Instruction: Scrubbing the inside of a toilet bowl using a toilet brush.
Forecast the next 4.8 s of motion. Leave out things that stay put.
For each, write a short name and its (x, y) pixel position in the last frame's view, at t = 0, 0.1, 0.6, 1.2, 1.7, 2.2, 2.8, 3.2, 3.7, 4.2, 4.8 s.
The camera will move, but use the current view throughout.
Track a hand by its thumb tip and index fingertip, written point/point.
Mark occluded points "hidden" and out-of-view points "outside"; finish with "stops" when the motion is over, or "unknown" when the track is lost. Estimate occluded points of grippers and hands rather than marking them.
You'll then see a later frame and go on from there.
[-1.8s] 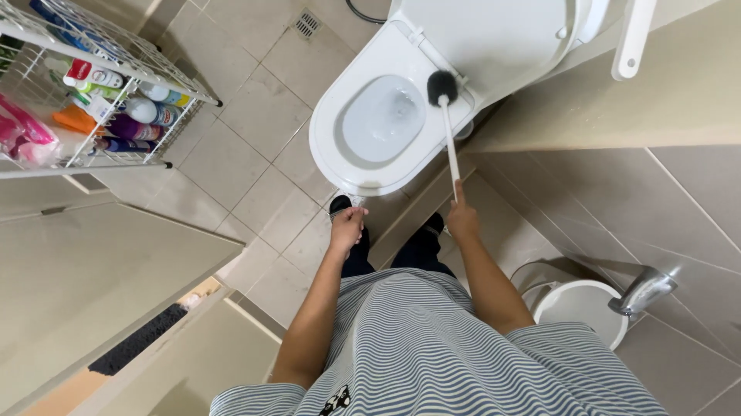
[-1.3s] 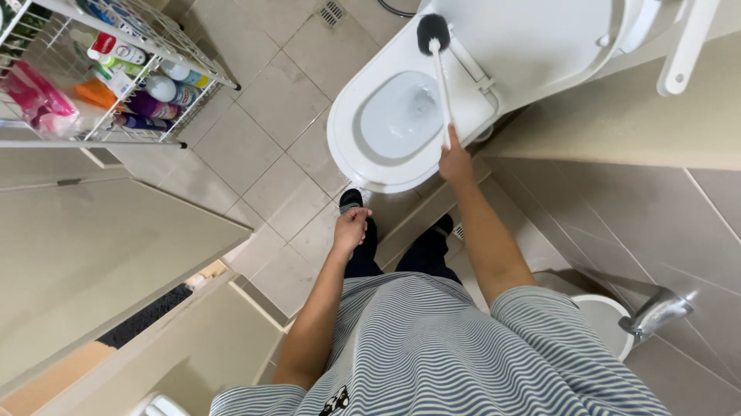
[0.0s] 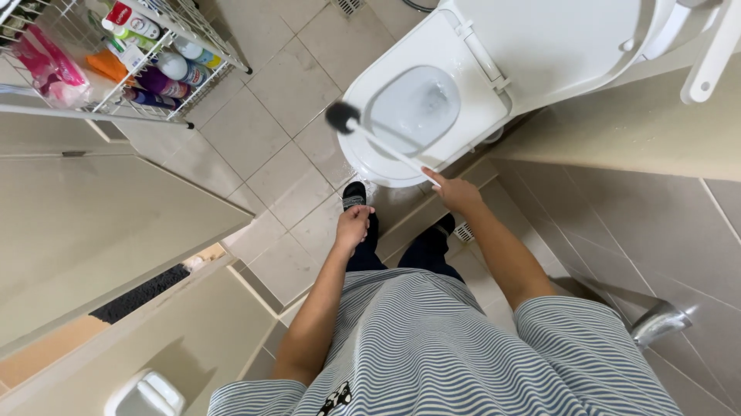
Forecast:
white toilet brush with black bristles: (388, 149) (389, 142) (391, 142) (407, 133) (416, 115) (427, 109) (477, 117) (471, 114) (511, 161) (492, 159) (468, 179)
left hand: (366, 207)/(373, 212) (365, 208)/(373, 211) (365, 208)/(371, 212) (368, 199)/(375, 203) (370, 187)/(378, 192) (371, 190)/(378, 194) (371, 191)/(378, 196) (372, 194)/(379, 199) (377, 192)/(384, 198) (393, 198)/(399, 203) (400, 204)/(405, 209)
right hand: (435, 185)/(427, 163) (436, 183)/(425, 163) (435, 180)/(428, 156) (444, 174)/(445, 150) (436, 169)/(446, 146) (438, 163)/(450, 139) (487, 177)/(496, 152) (484, 169)/(493, 145) (513, 216)/(526, 198) (511, 217)/(522, 201) (506, 229)/(512, 210)

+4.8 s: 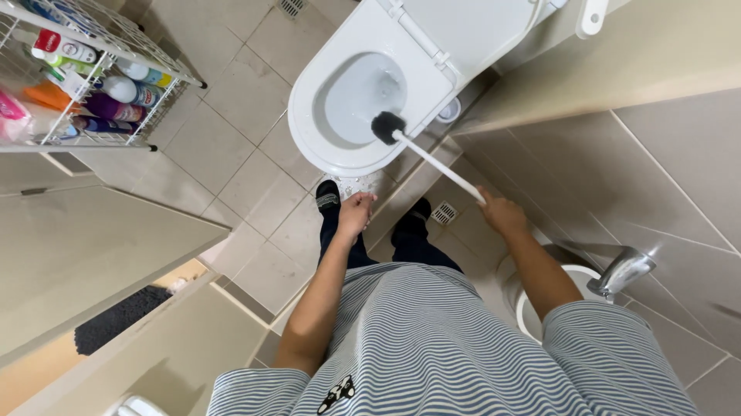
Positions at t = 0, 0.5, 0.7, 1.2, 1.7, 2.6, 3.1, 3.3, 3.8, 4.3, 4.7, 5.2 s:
white toilet brush with black bristles: (433, 162) (432, 166) (440, 135) (453, 144) (426, 168) (391, 184) (379, 101) (362, 150) (382, 105) (411, 105) (382, 145) (409, 87)
left hand: (369, 195)/(375, 200) (367, 192)/(374, 196) (370, 192)/(367, 195) (367, 205)/(354, 182) (363, 211)/(349, 188) (331, 223)/(317, 211) (329, 225)/(317, 214) (329, 224)/(318, 215) (330, 224)/(320, 215) stops
right hand: (477, 204)/(480, 185) (470, 215)/(474, 196) (458, 190)/(468, 176) (472, 202)/(480, 188) (451, 220)/(457, 206) (435, 219)/(437, 203) (403, 149)/(411, 134) (411, 176)/(411, 163) (401, 157)/(407, 142) (428, 150)/(436, 141) (417, 194)/(422, 178) (421, 139)/(428, 124)

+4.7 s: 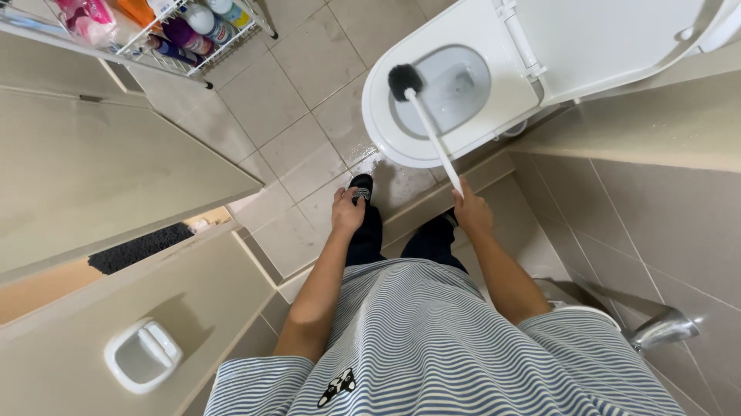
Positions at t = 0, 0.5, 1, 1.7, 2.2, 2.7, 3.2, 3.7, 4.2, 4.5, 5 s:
white toilet brush with black bristles: (432, 134) (478, 82) (487, 82) (471, 91) (499, 136) (468, 175) (463, 185) (455, 195) (403, 147) (423, 172) (454, 88)
right hand: (454, 193)/(462, 178) (474, 138)/(485, 125) (481, 135)/(494, 125) (478, 147)/(491, 131) (504, 191)/(517, 180) (485, 234)/(494, 221) (483, 241)/(493, 228) (482, 249)/(490, 235) (431, 195)/(437, 181) (456, 218)/(462, 204) (453, 148)/(462, 138)

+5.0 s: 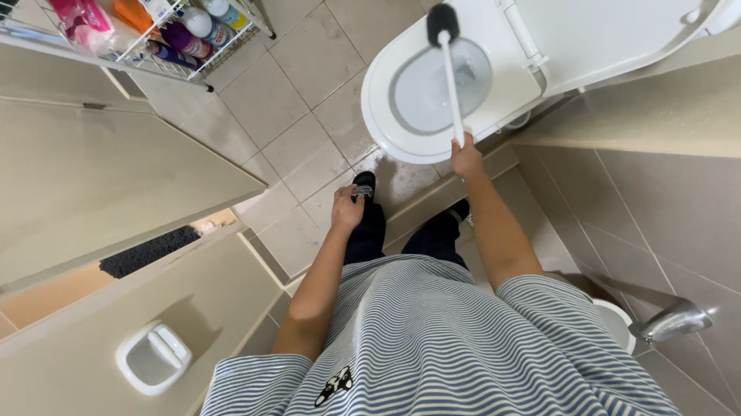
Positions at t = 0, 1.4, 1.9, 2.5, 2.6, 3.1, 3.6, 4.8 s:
white toilet brush with black bristles: (452, 82) (441, 85) (436, 90) (422, 108) (466, 79) (421, 95) (481, 92) (460, 98)
left hand: (361, 195)/(353, 184) (352, 182)/(351, 185) (362, 174)/(361, 178) (366, 175)/(361, 177) (371, 176)/(365, 170) (371, 178)/(367, 169) (368, 183)/(367, 172) (357, 193)/(354, 183)
right hand: (453, 143)/(461, 133) (464, 138)/(473, 128) (461, 139)/(470, 130) (455, 149)/(463, 139) (474, 133)/(482, 125) (450, 141)/(459, 130) (488, 146)/(499, 141) (455, 146)/(454, 151)

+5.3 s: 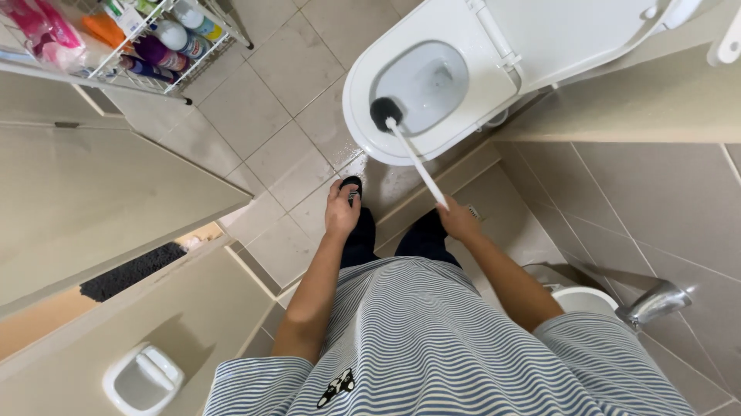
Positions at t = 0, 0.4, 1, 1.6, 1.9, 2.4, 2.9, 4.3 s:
white toilet brush with black bristles: (416, 159) (494, 126) (486, 154) (430, 94) (453, 86) (494, 78) (488, 85) (368, 189)
left hand: (357, 197)/(356, 187) (365, 193)/(364, 184) (370, 193)/(369, 184) (450, 133)/(447, 144) (471, 99)/(472, 108) (509, 88)/(510, 96) (501, 93)/(502, 103) (368, 202)/(367, 210)
right hand: (438, 204)/(442, 195) (518, 173)/(525, 169) (498, 210)/(505, 204) (441, 160)/(442, 157) (540, 75)/(532, 75) outside outside (413, 137)/(404, 124)

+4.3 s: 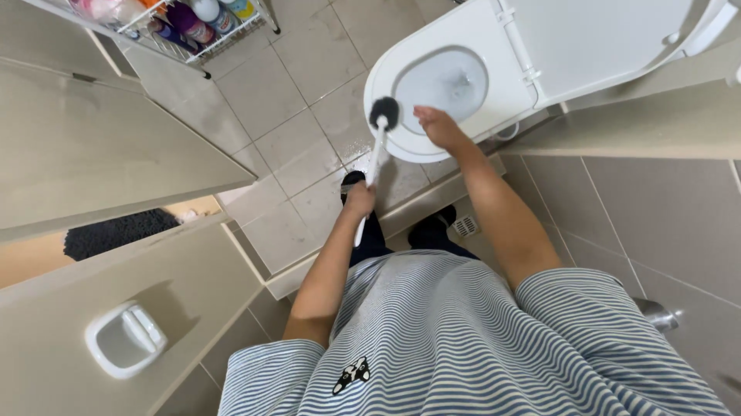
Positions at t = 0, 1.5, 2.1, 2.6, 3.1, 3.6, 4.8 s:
white toilet brush with black bristles: (373, 171) (422, 162) (460, 182) (453, 168) (424, 171) (408, 155) (502, 127)
left hand: (373, 183)/(370, 192) (419, 189)/(423, 197) (408, 184)/(409, 190) (401, 187)/(401, 189) (384, 192)/(386, 194) (374, 194)/(376, 195) (386, 187)/(387, 189)
right hand: (422, 121)/(414, 108) (440, 205)/(440, 188) (492, 229)/(498, 218) (481, 208)/(484, 201) (432, 197)/(431, 199) (407, 183)/(420, 172) (496, 179)/(507, 171)

